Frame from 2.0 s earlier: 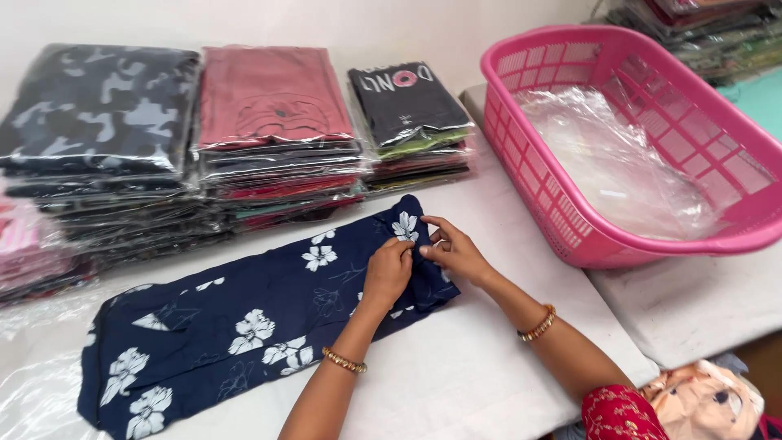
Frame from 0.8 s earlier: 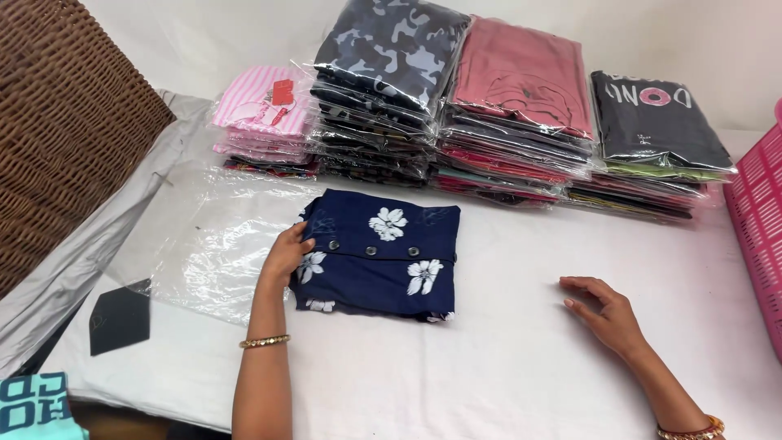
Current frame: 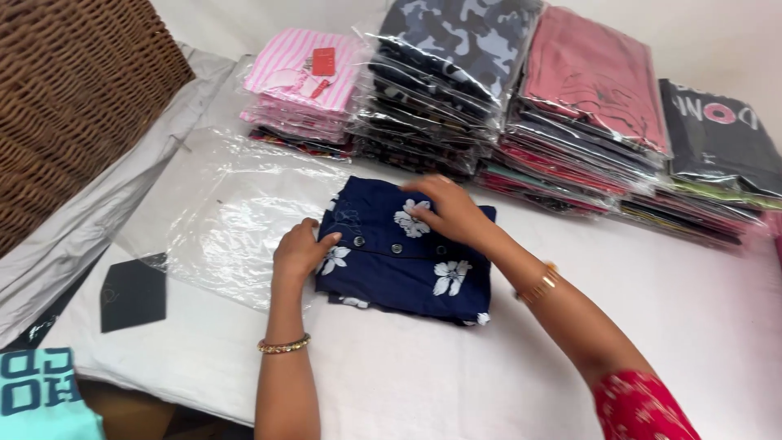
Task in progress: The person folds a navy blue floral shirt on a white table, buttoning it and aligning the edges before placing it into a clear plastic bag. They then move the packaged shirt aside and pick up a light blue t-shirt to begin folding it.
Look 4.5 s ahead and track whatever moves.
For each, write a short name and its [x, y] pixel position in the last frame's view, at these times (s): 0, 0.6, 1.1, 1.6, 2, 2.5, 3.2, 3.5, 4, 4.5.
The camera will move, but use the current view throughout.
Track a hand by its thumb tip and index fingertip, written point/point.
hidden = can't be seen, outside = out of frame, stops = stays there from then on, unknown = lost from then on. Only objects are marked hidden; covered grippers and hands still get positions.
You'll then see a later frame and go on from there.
navy blue floral shirt: [406, 253] [408, 252] [453, 245] [553, 240] [535, 301] [517, 325] [512, 319] [505, 312] [506, 315] [513, 304]
left hand: [339, 236]/[313, 223] [350, 241]/[328, 214] [406, 236]/[409, 211] [512, 178]/[531, 147] [475, 337]/[509, 349] [465, 249]/[473, 240] [498, 302]/[493, 287] [457, 208]/[453, 195] [468, 217]/[466, 189] [468, 228]/[460, 202]
right hand: [410, 213]/[404, 189] [362, 199]/[356, 170] [494, 211]/[492, 173] [645, 218]/[653, 186] [590, 391]/[590, 380] [558, 295]/[563, 273] [539, 301]/[542, 282] [578, 237]/[585, 225] [575, 237]/[585, 219] [578, 248]/[585, 234]

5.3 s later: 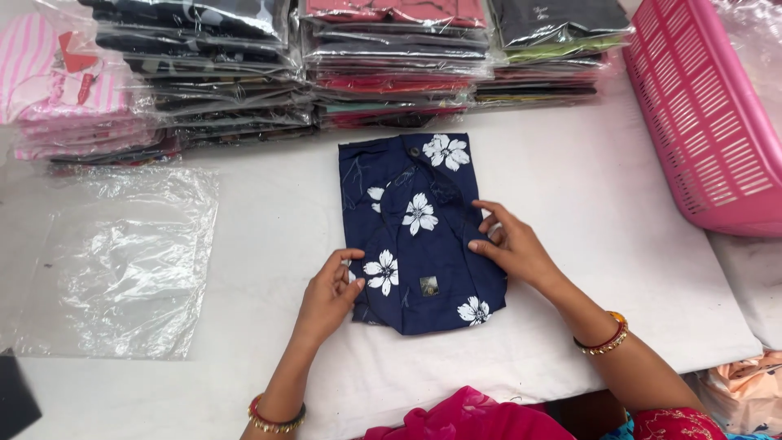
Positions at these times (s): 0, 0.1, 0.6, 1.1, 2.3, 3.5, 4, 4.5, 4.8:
left hand: [362, 283]/[360, 257] [364, 285]/[365, 261] [402, 210]/[389, 173] [418, 236]/[423, 201] [405, 215]/[404, 187] [353, 154]/[341, 124] [355, 156]/[344, 134] [385, 263]/[374, 224] [362, 290]/[378, 237]
right hand: [471, 246]/[472, 205] [469, 253]/[469, 211] [432, 211]/[427, 189] [449, 218]/[434, 194] [447, 201]/[442, 188] [458, 139]/[463, 111] [451, 143]/[453, 135] [463, 270]/[459, 253] [475, 318]/[449, 275]

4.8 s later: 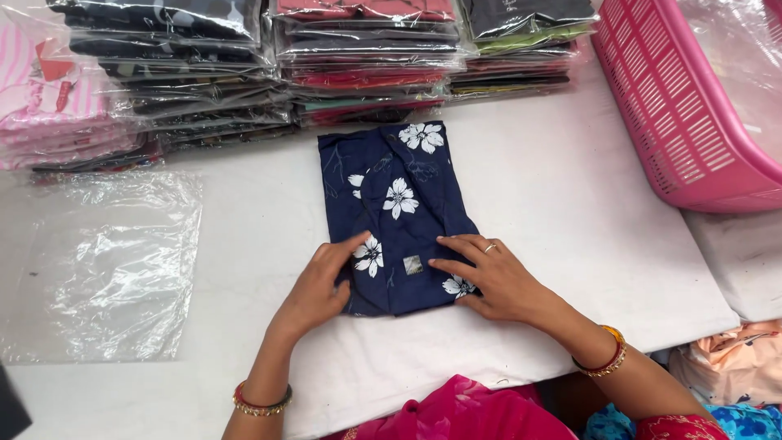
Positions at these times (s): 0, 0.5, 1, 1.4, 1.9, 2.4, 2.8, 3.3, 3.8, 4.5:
left hand: [348, 282]/[361, 229] [357, 275]/[384, 245] [363, 273]/[379, 242] [372, 250]/[389, 218] [384, 244]/[393, 236] [380, 244]/[389, 237] [366, 279]/[383, 267] [354, 278]/[362, 272] [338, 186]/[328, 164] [336, 148]/[330, 128]
right hand: [460, 304]/[432, 262] [433, 291]/[418, 271] [440, 283]/[430, 281] [399, 304]/[383, 272] [396, 285]/[396, 265] [417, 249]/[404, 236] [446, 300]/[423, 289] [470, 306]/[466, 306] [449, 158]/[449, 144] [437, 132]/[439, 115]

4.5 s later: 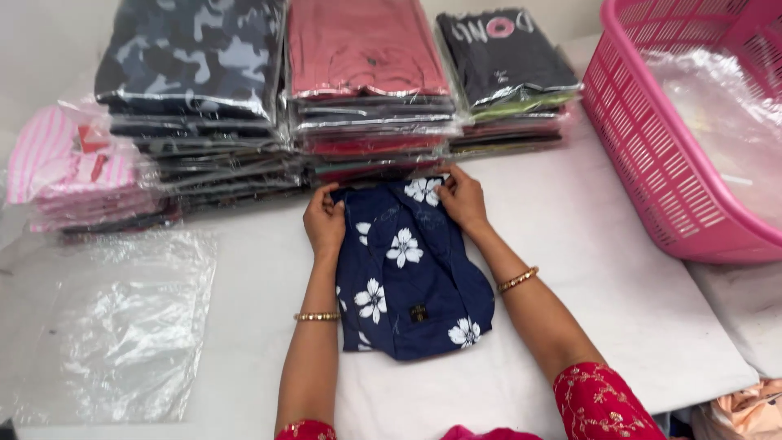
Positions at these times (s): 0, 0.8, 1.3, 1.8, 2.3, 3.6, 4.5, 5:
left hand: [343, 206]/[337, 189] [356, 299]/[336, 260] [344, 284]/[333, 263] [331, 305]/[318, 276] [351, 357]/[353, 334] [342, 304]/[341, 277] [347, 289]/[337, 252] [402, 242]/[396, 209]
right hand: [437, 189]/[439, 173] [438, 212]/[436, 194] [441, 219]/[436, 202] [406, 254]/[401, 240] [362, 314]/[343, 304] [459, 234]/[455, 221] [455, 273]/[451, 233] [404, 246]/[403, 207]

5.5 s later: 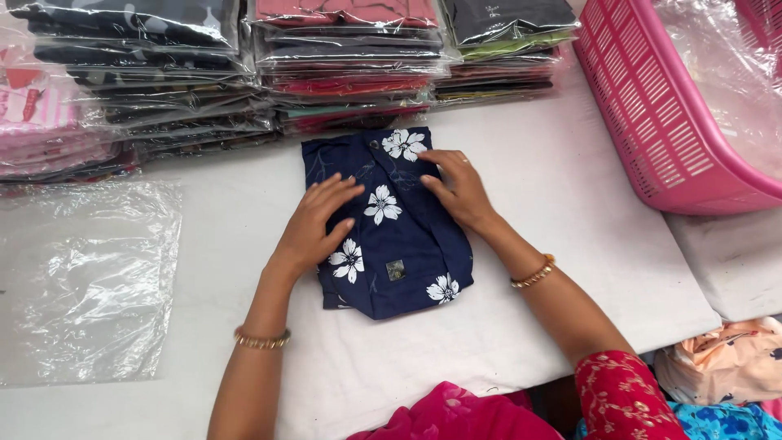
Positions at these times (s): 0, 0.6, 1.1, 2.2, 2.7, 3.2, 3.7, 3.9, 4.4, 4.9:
left hand: [354, 222]/[361, 189] [382, 314]/[384, 288] [383, 327]/[370, 301] [342, 292]/[353, 290] [364, 284]/[353, 279] [356, 271]/[349, 273] [357, 277]/[312, 216] [361, 278]/[320, 214] [345, 266]/[330, 226] [384, 326]/[374, 290]
right hand: [423, 180]/[421, 156] [444, 309]/[421, 282] [450, 304]/[451, 279] [440, 290]/[443, 278] [425, 271]/[432, 260] [433, 261]/[439, 211] [431, 261]/[440, 188] [429, 265]/[424, 205] [445, 241]/[445, 191] [447, 309]/[438, 281]

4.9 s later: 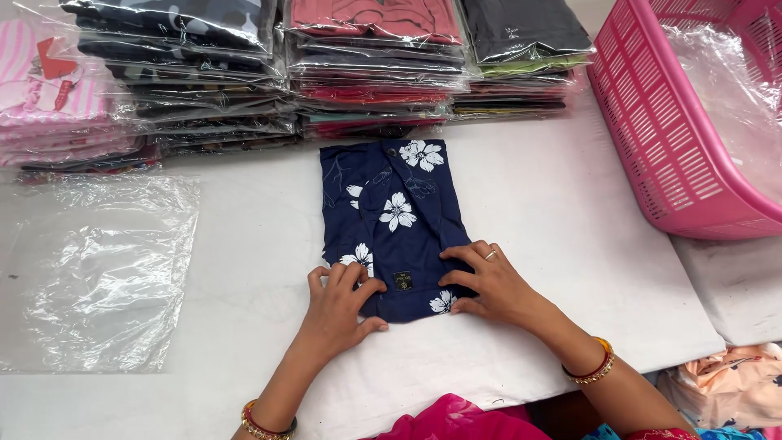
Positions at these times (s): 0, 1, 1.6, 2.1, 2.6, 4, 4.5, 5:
navy blue floral shirt: [396, 231] [395, 226] [397, 228] [396, 228] [399, 227] [426, 216] [425, 221] [420, 222]
left hand: [390, 327]/[381, 291] [368, 286]/[352, 280] [369, 284]/[369, 283] [342, 273]/[344, 270] [358, 265]/[324, 210] [458, 271]/[445, 234] [195, 249]/[164, 213] [242, 229]/[235, 199]
right hand: [452, 313]/[444, 286] [446, 288]/[457, 283] [454, 276]/[451, 273] [476, 244]/[470, 234] [443, 245]/[450, 186] [432, 212]/[427, 192] [427, 219]/[424, 192] [419, 220]/[416, 193]

